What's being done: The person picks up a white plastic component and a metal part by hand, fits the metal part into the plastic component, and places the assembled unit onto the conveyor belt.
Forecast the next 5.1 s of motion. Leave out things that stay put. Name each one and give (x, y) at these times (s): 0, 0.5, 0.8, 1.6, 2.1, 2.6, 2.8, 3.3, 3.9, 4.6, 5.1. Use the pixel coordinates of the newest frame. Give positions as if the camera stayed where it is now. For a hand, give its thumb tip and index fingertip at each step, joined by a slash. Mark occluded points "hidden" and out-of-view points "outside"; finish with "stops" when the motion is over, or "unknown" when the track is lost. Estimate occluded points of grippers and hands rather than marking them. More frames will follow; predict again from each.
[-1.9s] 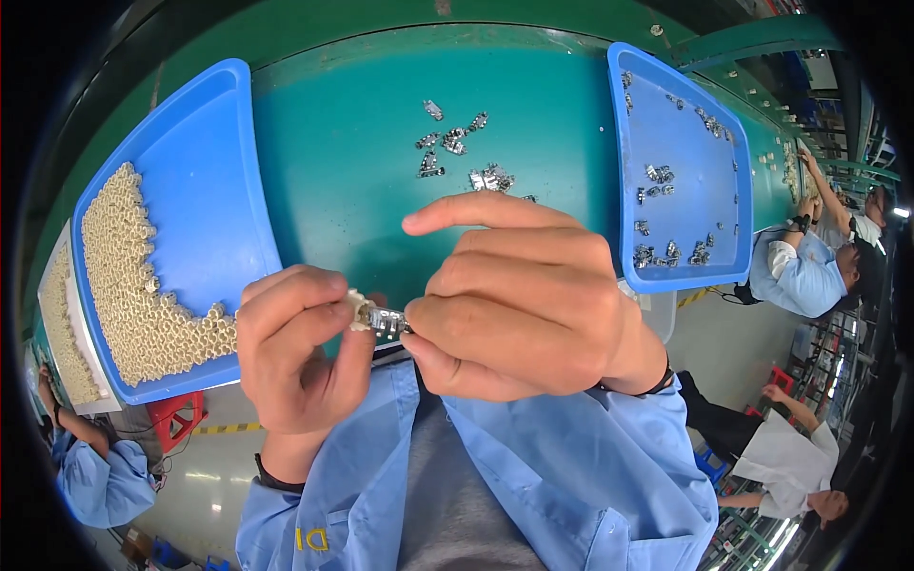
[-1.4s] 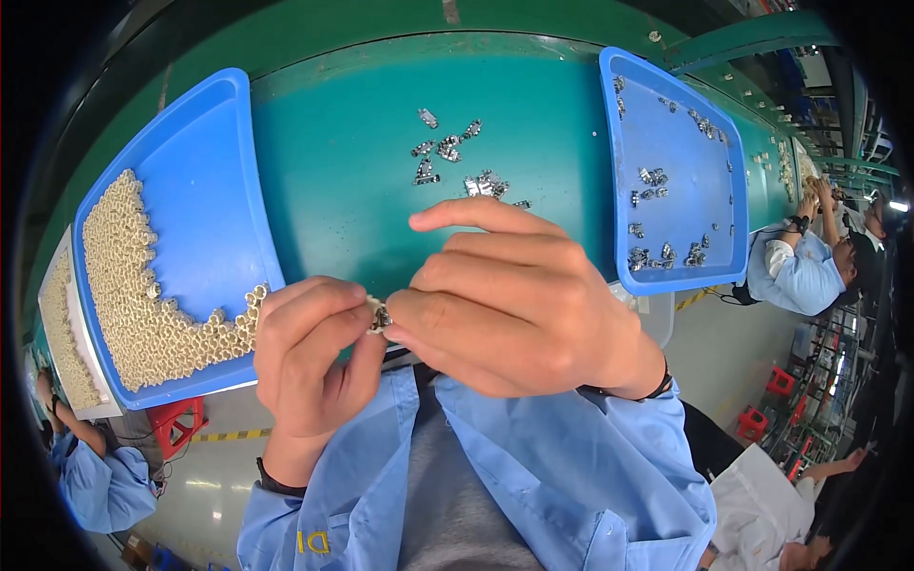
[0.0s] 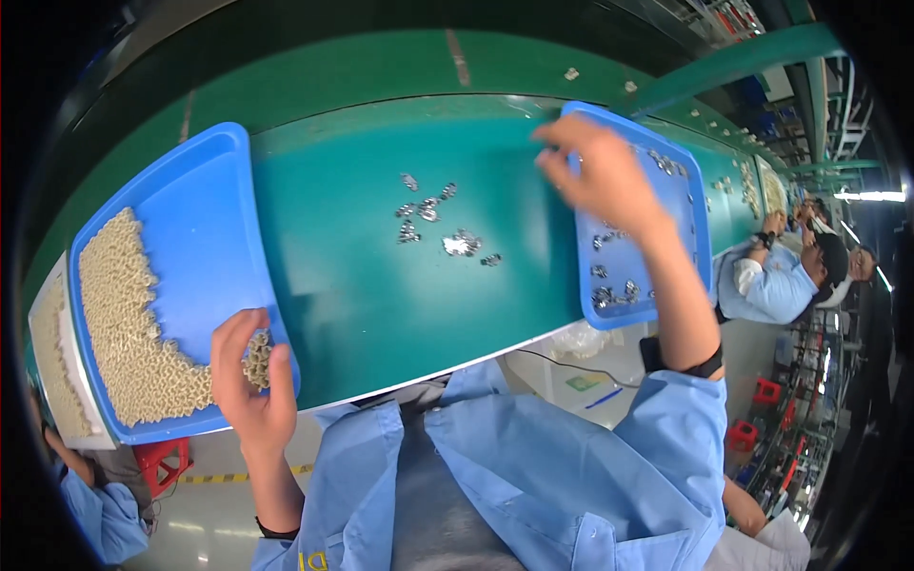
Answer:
white plastic component: hidden hidden hidden (351, 355) (369, 366) (359, 372) (362, 381) (374, 389) (377, 368) (556, 71) (549, 83)
small metal part: hidden hidden (496, 264) (432, 326) (399, 368) (384, 378) (383, 381) (391, 384) (430, 311) hidden hidden
left hand: (278, 349)/(260, 316) (170, 375)/(153, 366) (178, 349)/(161, 348) (333, 359)/(333, 328) (356, 377)/(360, 342) (348, 381)/(353, 355) (350, 387)/(356, 365) (362, 392)/(367, 374) (416, 348)/(414, 320) (302, 357)/(294, 334) (211, 354)/(194, 336)
right hand: (550, 159)/(545, 136) (507, 270)/(508, 263) (505, 267)/(505, 260) (441, 318)/(453, 307) (405, 382)/(415, 355) (396, 385)/(399, 373) (397, 388)/(398, 378) (409, 390)/(406, 381) (442, 326)/(419, 295) (562, 68)/(563, 63) (533, 96)/(542, 65)

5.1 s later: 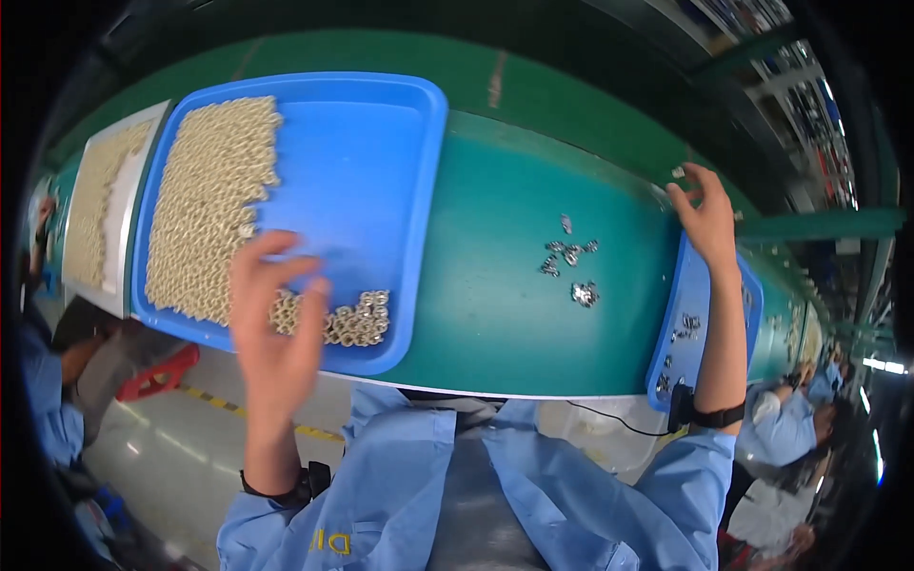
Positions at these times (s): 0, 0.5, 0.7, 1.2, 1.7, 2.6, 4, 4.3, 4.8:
white plastic component: hidden hidden hidden (266, 224) (602, 346) (593, 359) (691, 181) (685, 181) (704, 199)
small metal part: hidden hidden (586, 303) (589, 306) (571, 361) (543, 372) hidden hidden hidden
left hand: (325, 288)/(317, 263) (245, 247)/(231, 234) (241, 245)/(231, 227) (264, 233)/(262, 210) (509, 357)/(525, 335) (512, 374)/(537, 349) (455, 370)/(464, 320) (463, 402)/(467, 366) (452, 377)/(458, 355)
right hand: (672, 191)/(686, 168) (583, 311)/(591, 287) (583, 315)/(591, 296) (586, 315)/(596, 308) (569, 366)/(582, 349) (549, 381)/(560, 366) (682, 179)/(684, 172) (678, 178)/(689, 166) (590, 307)/(593, 295)

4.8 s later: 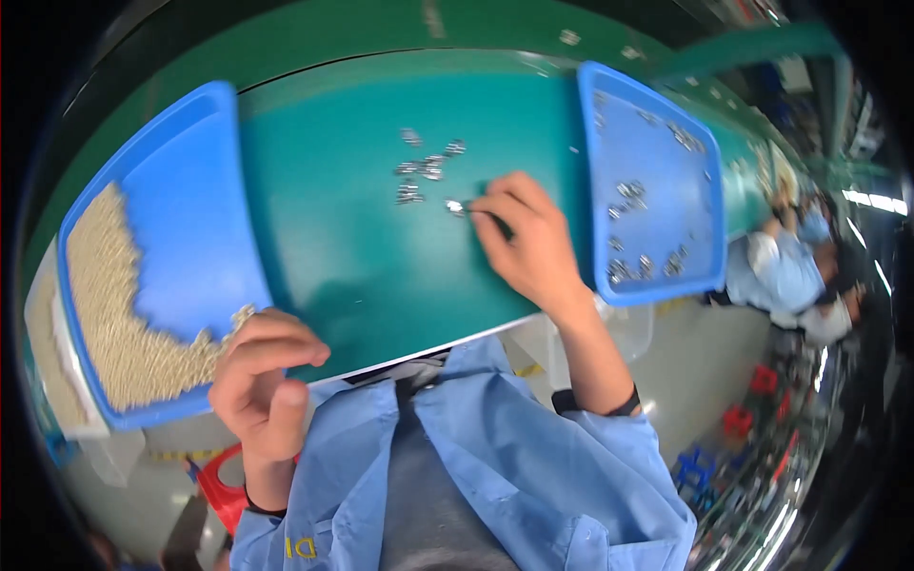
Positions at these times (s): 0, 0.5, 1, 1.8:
small metal part: (496, 214) (501, 213) (476, 236) (455, 244)
left hand: (296, 375)/(308, 344) (145, 330)/(137, 323) (147, 254)/(133, 247) (143, 244)/(132, 234)
right hand: (489, 219)/(488, 204) (515, 212)/(514, 199) (493, 241)/(490, 229) (463, 256)/(462, 245)

